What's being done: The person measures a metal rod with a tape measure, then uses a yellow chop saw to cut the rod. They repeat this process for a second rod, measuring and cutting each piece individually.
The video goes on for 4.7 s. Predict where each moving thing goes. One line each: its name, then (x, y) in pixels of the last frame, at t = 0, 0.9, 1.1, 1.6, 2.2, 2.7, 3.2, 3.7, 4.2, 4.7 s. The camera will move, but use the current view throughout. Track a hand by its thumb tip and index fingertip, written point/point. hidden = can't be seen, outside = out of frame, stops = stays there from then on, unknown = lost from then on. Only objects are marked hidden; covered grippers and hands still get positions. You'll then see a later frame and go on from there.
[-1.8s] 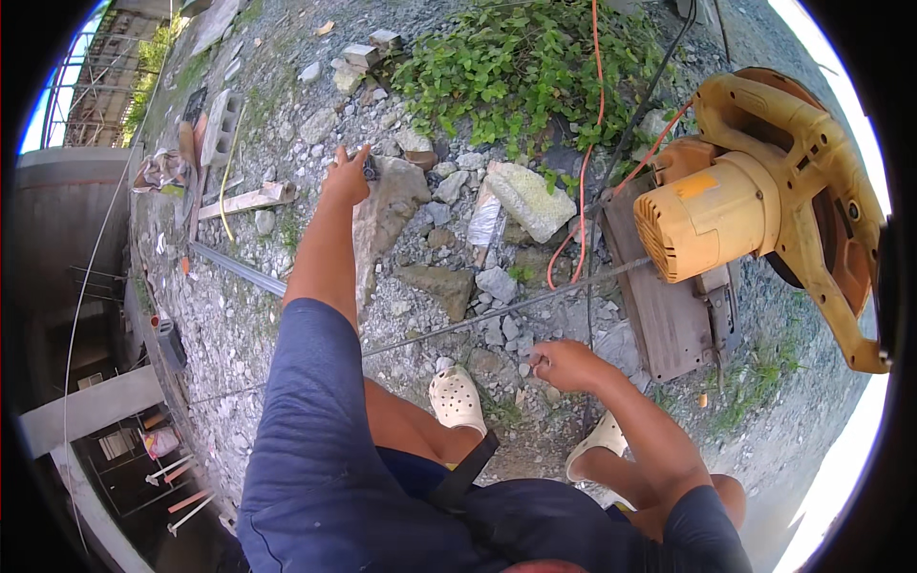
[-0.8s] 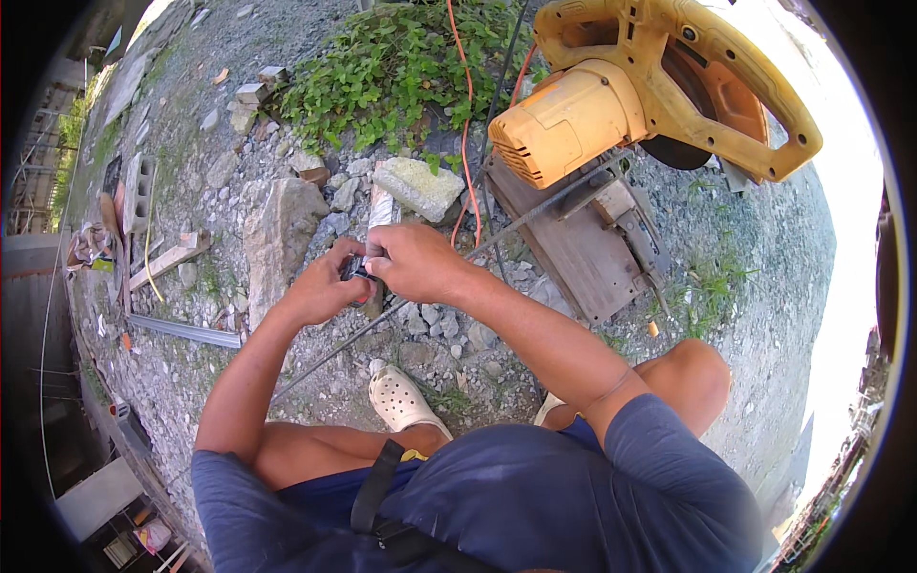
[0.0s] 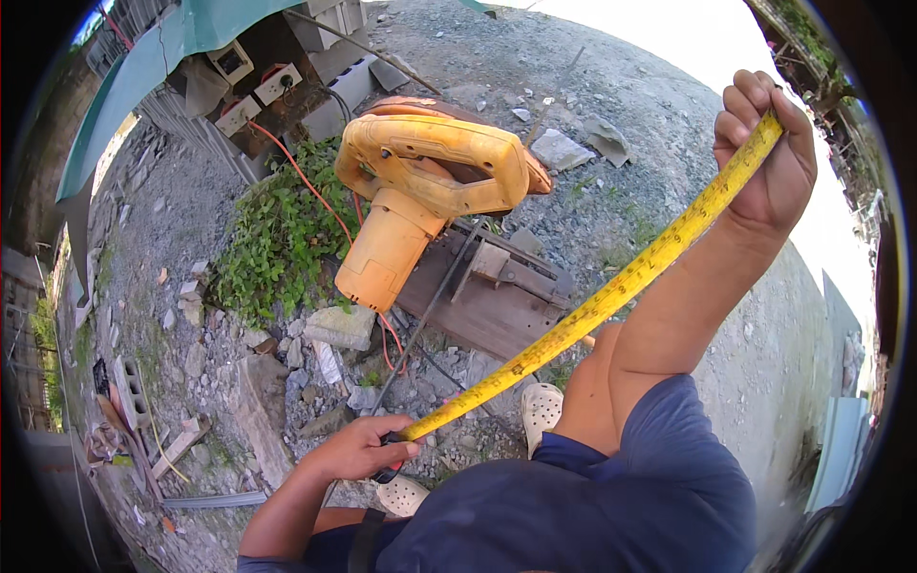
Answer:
tape measure with black case and yellow blade: (390, 461) (476, 398) (478, 394) (482, 363) (467, 385) (463, 376) (460, 375) (466, 373) (460, 374) (417, 385)
left hand: (413, 449)/(420, 449) (507, 365)/(500, 373) (500, 354)/(496, 372) (503, 320)/(504, 326) (479, 334)/(481, 349) (475, 324)/(477, 339) (472, 320)/(474, 334) (477, 318)/(479, 333) (472, 317)/(473, 333) (429, 340)/(422, 346)
right hand: (782, 102)/(767, 97) (691, 129)/(684, 134) (613, 162)/(604, 167) (566, 148)/(559, 152) (544, 141)/(537, 146) (541, 135)/(535, 138) (538, 138)/(532, 141) (542, 135)/(537, 138) (538, 138)/(532, 142) (536, 163)/(533, 169)

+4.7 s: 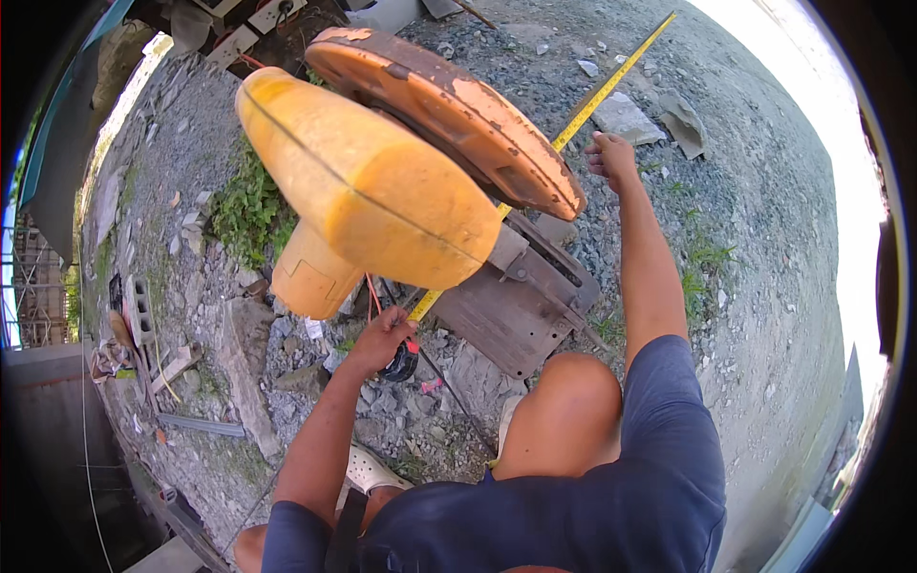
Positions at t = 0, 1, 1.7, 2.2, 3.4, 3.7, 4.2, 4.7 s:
tape measure with black case and yellow blade: (400, 360) (364, 373) (354, 410) (348, 407) (354, 413) (353, 413) (344, 423) (349, 416)
long thin metal rod: (258, 504) (258, 504) (325, 378) (366, 359) (368, 357) (369, 358) (366, 360) (379, 332)
left hand: (412, 325)/(405, 328) (377, 347)/(386, 352) (359, 381)/(359, 386) (358, 380)/(357, 390) (361, 386)/(362, 393) (361, 386)/(361, 394) (353, 395)/(352, 405) (358, 385)/(356, 394)
right hand: (595, 133)/(590, 140) (632, 254)/(628, 253) (354, 340)/(360, 327) (377, 336)/(379, 334) (382, 344)/(392, 334) (378, 343)/(390, 335) (375, 347)/(387, 336) (417, 290)/(430, 284)

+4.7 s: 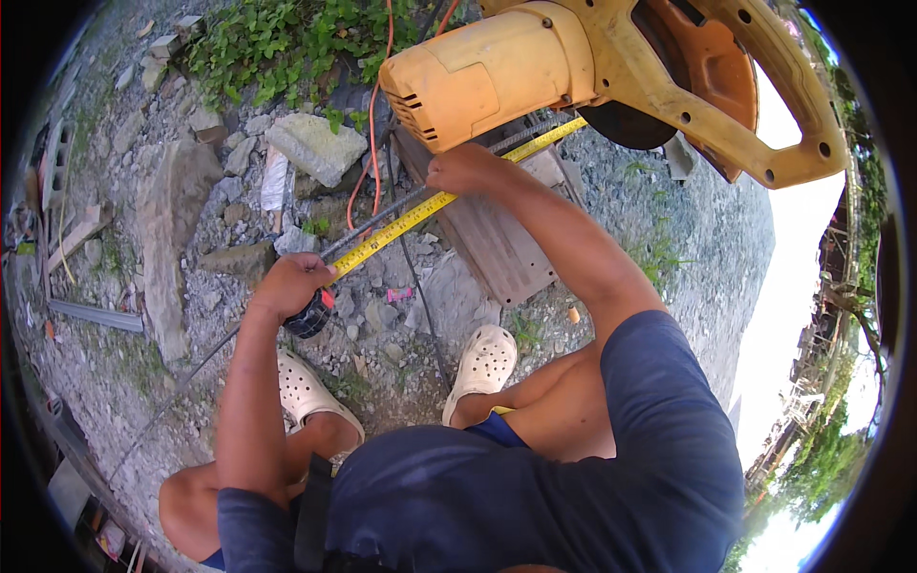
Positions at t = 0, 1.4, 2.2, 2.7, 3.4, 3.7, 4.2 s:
tape measure with black case and yellow blade: (309, 314) (269, 473) (258, 507) (269, 507) (271, 500) (265, 489) (350, 385)
long thin metal rod: (384, 213) (370, 233) (372, 230) (380, 234) (366, 233) stops
left hand: (333, 274)/(324, 286) (280, 417)/(282, 434) (267, 452)/(271, 465) (279, 452)/(284, 464) (282, 447)/(285, 460) (280, 437)/(282, 451) (416, 366)/(388, 340)
right hand: (433, 183)/(442, 182) (542, 133)/(545, 120) (543, 132)/(539, 113) (552, 137)/(548, 106) (544, 127)/(543, 104) (583, 112)/(581, 92) (654, 147)/(656, 146)

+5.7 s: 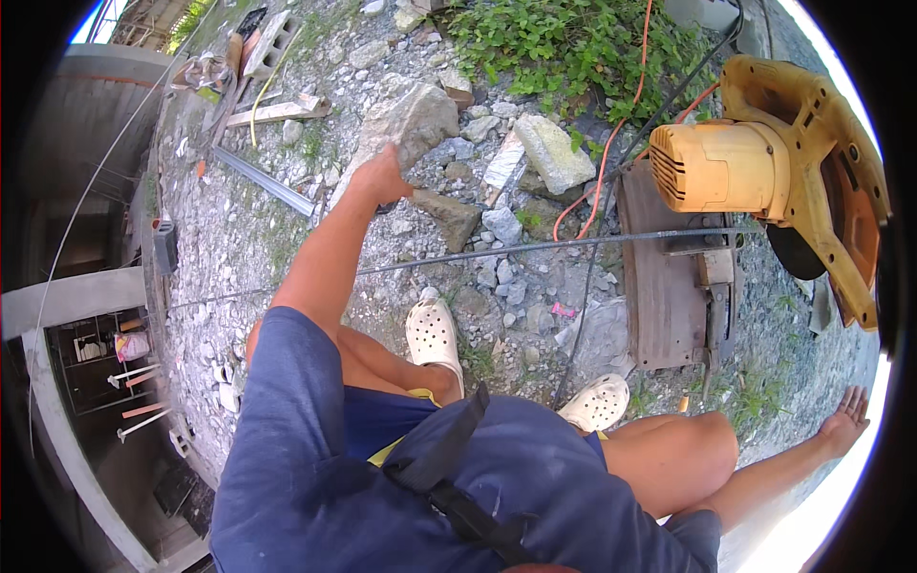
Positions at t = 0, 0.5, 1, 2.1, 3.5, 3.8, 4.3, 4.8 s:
long thin metal rod: (451, 258) (544, 245) (540, 255) (549, 266) stops
yellow chop saw: (759, 186) (767, 196) (766, 198) (772, 200) (755, 245) (746, 272) (737, 273) (724, 278)
left hand: (409, 193)/(389, 156) (532, 247)/(520, 247) (536, 258)/(517, 261) (537, 270)/(517, 274) stops

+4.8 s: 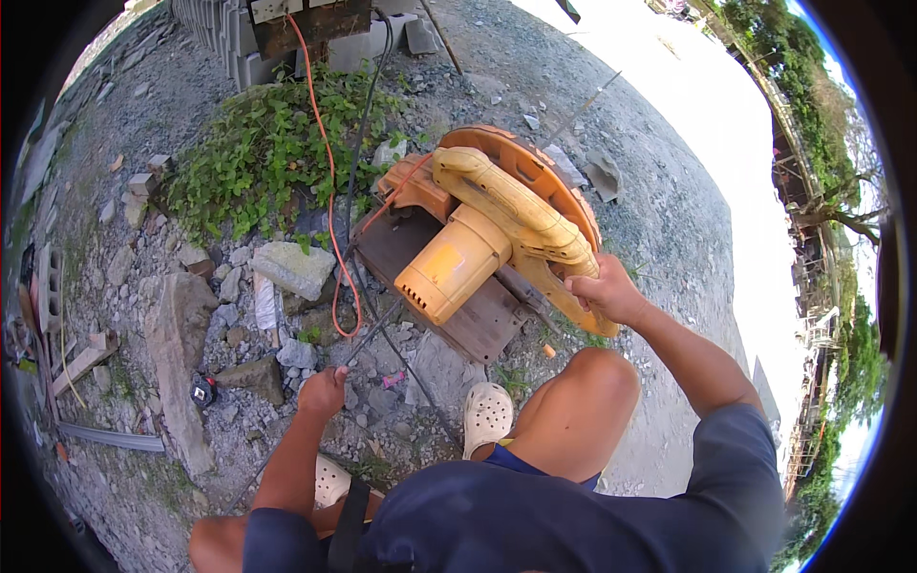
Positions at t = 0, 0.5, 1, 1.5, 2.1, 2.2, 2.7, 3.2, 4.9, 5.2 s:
right hand: (569, 284)/(573, 284) (568, 289)/(572, 284) (569, 289)/(570, 283) (569, 290)/(570, 286) (569, 296)/(568, 291) (568, 298)/(567, 293) (565, 302)/(565, 295) (564, 304)/(563, 296) (568, 292)/(565, 284) (569, 291)/(565, 281)

